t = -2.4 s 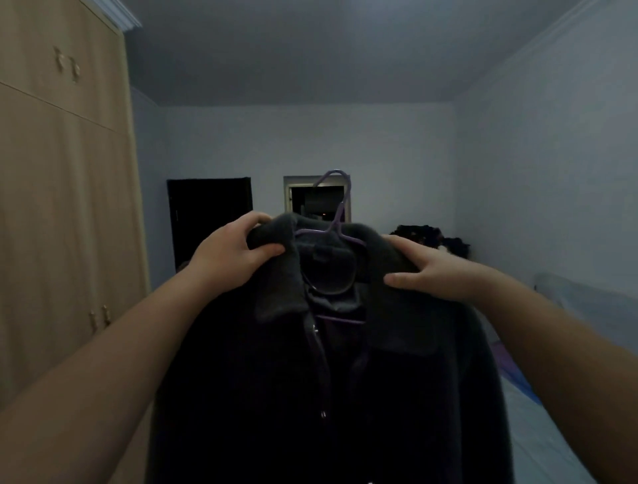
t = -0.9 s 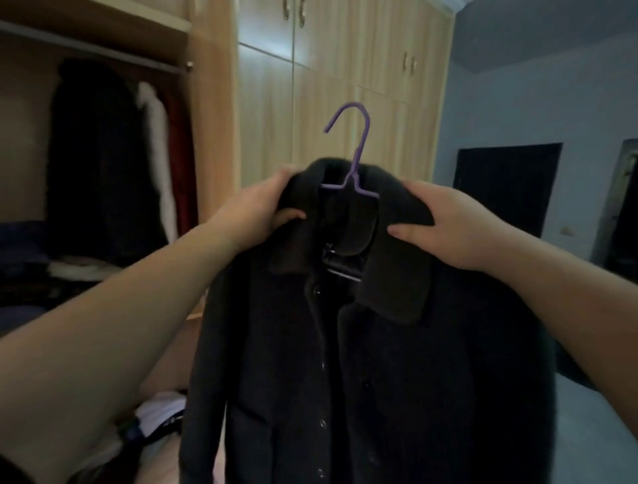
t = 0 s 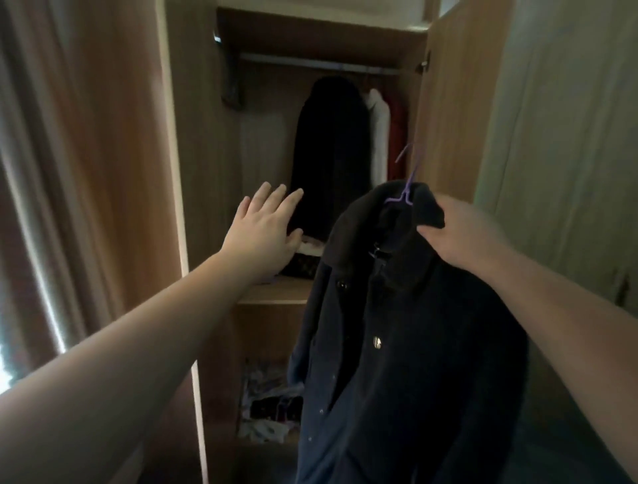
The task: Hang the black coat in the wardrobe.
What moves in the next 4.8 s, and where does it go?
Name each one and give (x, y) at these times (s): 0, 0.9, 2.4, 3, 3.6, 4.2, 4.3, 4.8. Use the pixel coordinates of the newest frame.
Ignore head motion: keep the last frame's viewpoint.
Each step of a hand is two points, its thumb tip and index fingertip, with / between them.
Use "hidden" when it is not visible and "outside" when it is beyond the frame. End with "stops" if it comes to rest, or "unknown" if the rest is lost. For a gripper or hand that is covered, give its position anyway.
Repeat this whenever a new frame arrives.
black coat on purple hanger: (404, 349) (349, 237) (321, 131) (313, 130) (300, 183) stops
left hand: (299, 226)/(297, 184) (307, 153)/(299, 127) (295, 86)/(295, 68) (299, 94)/(299, 77) (296, 114)/(294, 97) (304, 162)/(301, 145) (304, 173)/(300, 157) (306, 236)/(302, 219)
right hand: (417, 223)/(423, 194) (356, 157)/(357, 140) (326, 97)/(326, 82) (315, 94)/(315, 79) (310, 103)/(314, 85) (315, 170)/(316, 156) (317, 183)/(318, 169) (335, 254)/(338, 237)

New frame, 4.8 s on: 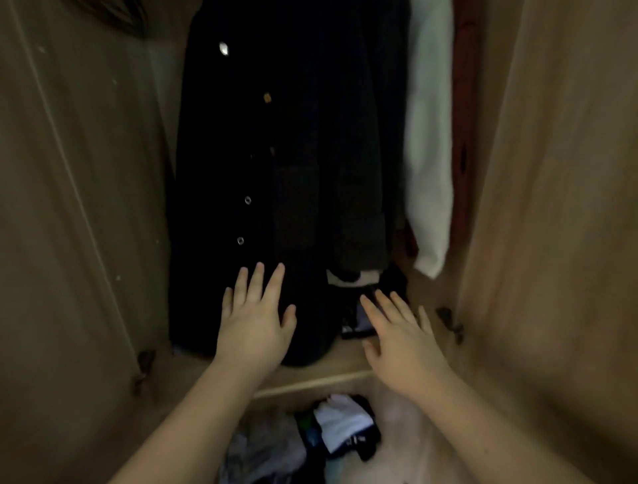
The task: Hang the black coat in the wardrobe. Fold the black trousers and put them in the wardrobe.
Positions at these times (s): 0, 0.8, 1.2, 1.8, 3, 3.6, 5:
left hand: (292, 301)/(278, 259) outside unknown

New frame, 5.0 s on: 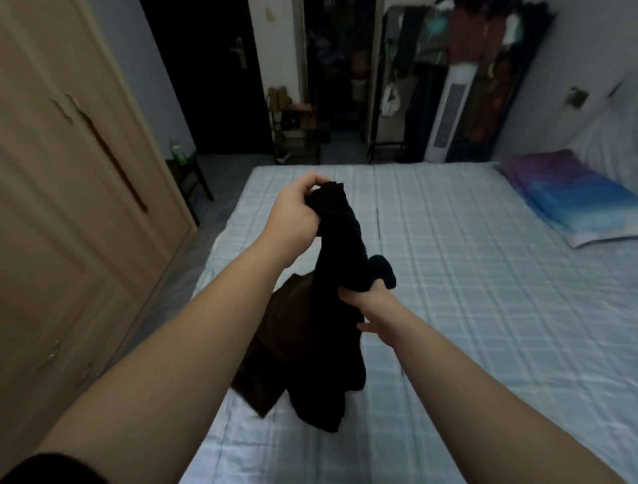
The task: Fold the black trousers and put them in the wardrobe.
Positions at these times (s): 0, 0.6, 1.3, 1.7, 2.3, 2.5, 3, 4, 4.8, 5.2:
black trousers: (337, 279) (309, 253) (320, 311) (327, 327) (326, 326) (330, 322) (339, 357) (318, 414) (381, 448) (506, 422)
left hand: (320, 210)/(335, 192) (285, 235)/(285, 230) (312, 253)/(318, 247) (322, 285)/(321, 284) (325, 276)/(331, 260) (307, 266)/(321, 258) (286, 300)/(296, 295) (223, 389)/(234, 395) (282, 411)/(258, 414) (399, 381)/(394, 372)
right hand: (330, 284)/(352, 280) (348, 176)/(344, 166) (351, 323)/(372, 306) (355, 335)/(358, 320) (363, 301)/(347, 297) (344, 335)/(347, 323) (385, 375)/(375, 368) (401, 385)/(392, 366) (479, 399)/(481, 385) (578, 378)/(565, 374)

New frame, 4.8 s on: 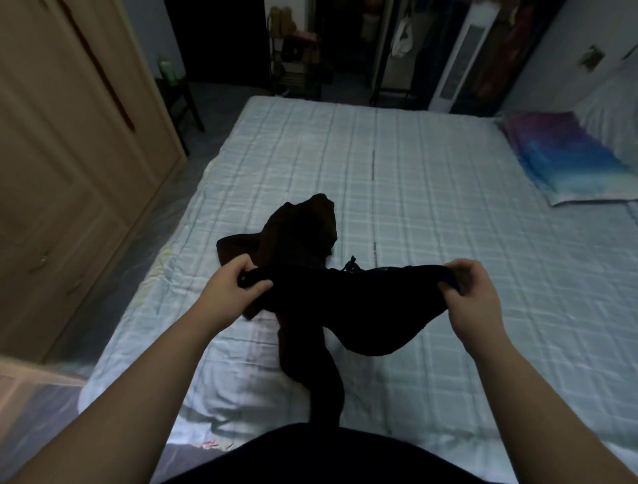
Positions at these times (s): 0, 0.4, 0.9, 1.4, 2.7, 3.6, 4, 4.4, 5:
black trousers: (354, 304) (446, 300) (464, 258) (454, 94) (451, 27) (402, 167) (399, 194) (392, 201) (379, 231)
left hand: (270, 283)/(249, 282) (375, 267)/(372, 260) (401, 225)/(414, 212) outside outside (382, 88)/(385, 93) (403, 152)/(403, 139) (387, 156)/(394, 143) (368, 183)/(375, 175)
right hand: (441, 284)/(445, 270) (526, 280)/(517, 276) (549, 233)/(555, 223) outside outside (449, 109)/(437, 108) (417, 150)/(405, 140) (427, 151)/(408, 154) (411, 203)/(398, 180)

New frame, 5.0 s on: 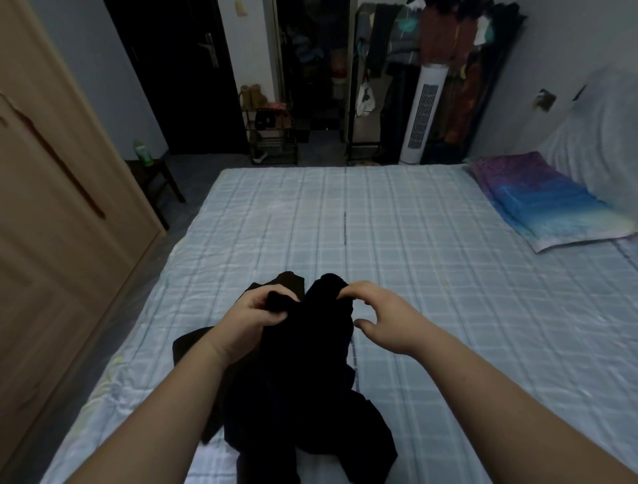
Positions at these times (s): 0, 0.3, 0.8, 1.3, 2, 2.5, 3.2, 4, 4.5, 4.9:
black trousers: (311, 374) (304, 391) (303, 391) (309, 392) (335, 406) (392, 344) (531, 240) hidden outside (404, 295)
left hand: (290, 319)/(300, 305) (287, 331)/(303, 318) (282, 310)/(288, 293) (279, 291)/(289, 282) (292, 264)/(303, 250) (335, 86)/(354, 74) unknown
right hand: (355, 322)/(335, 297) (350, 333)/(335, 304) (351, 326)/(340, 310) (360, 349)/(352, 314) (403, 323)/(403, 305) (509, 120)/(509, 82) outside unknown

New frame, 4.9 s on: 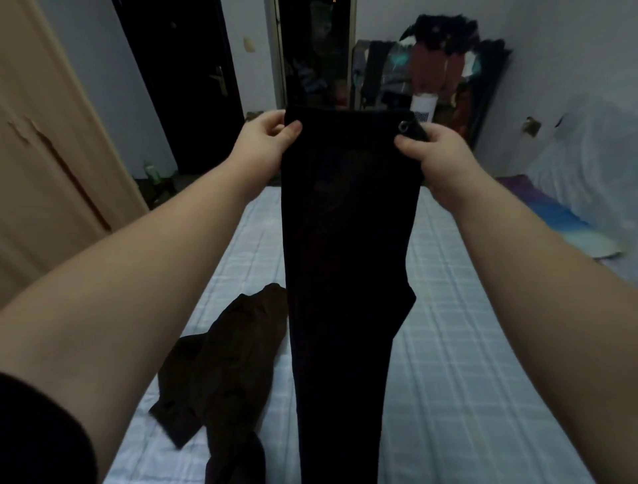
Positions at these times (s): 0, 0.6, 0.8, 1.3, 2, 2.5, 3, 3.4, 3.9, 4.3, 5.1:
black trousers: (344, 294) (351, 288) (351, 311) (353, 306) (349, 347) (349, 368) (348, 368) (347, 387) (346, 435) (345, 412) (349, 378)
left hand: (297, 125)/(303, 125) (317, 223)/(322, 215) (316, 254)/(320, 247) (322, 245)/(325, 237) (320, 329)/(324, 328) (318, 424)/(316, 420) (324, 421)/(317, 421) (328, 446)/(328, 447) outside (321, 434)/(313, 412) (325, 363)/(319, 360)
right hand: (394, 140)/(392, 137) (381, 230)/(381, 220) (380, 263)/(379, 252) (381, 255)/(380, 244) (377, 325)/(372, 329) (372, 424)/(385, 411) (365, 425)/(384, 422) (365, 446)/(377, 442) outside (376, 450)/(375, 434) (375, 359)/(373, 354)

